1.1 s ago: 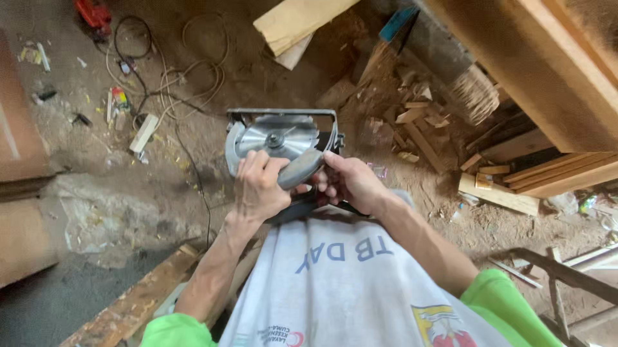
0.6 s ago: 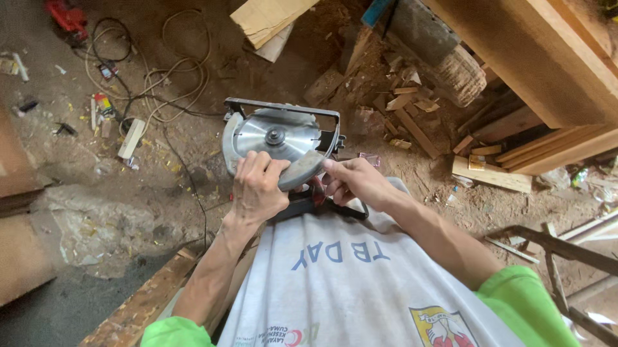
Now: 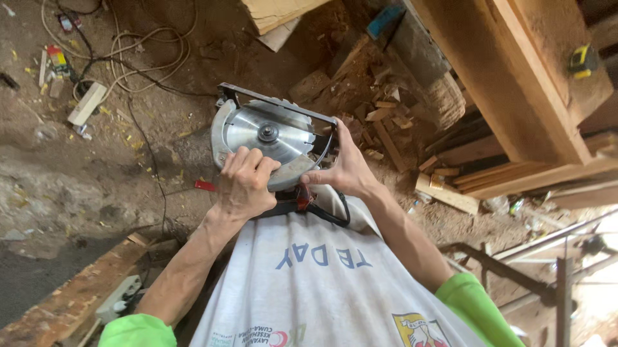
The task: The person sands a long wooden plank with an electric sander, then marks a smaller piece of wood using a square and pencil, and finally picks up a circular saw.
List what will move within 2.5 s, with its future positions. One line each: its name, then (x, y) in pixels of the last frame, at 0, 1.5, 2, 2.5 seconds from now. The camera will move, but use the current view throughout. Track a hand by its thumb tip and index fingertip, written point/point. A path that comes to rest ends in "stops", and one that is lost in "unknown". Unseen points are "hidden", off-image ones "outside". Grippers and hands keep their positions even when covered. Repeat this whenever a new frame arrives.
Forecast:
circular saw with silver blade guard: (276, 151) (284, 113) (337, 95) (337, 111)
left hand: (266, 175)/(273, 167) (278, 134)/(286, 123) (329, 114)/(339, 98) (320, 7)/outside
right hand: (303, 182)/(333, 118) (320, 147)/(329, 145) (312, 157)/(320, 130) (314, 116)/(325, 109)

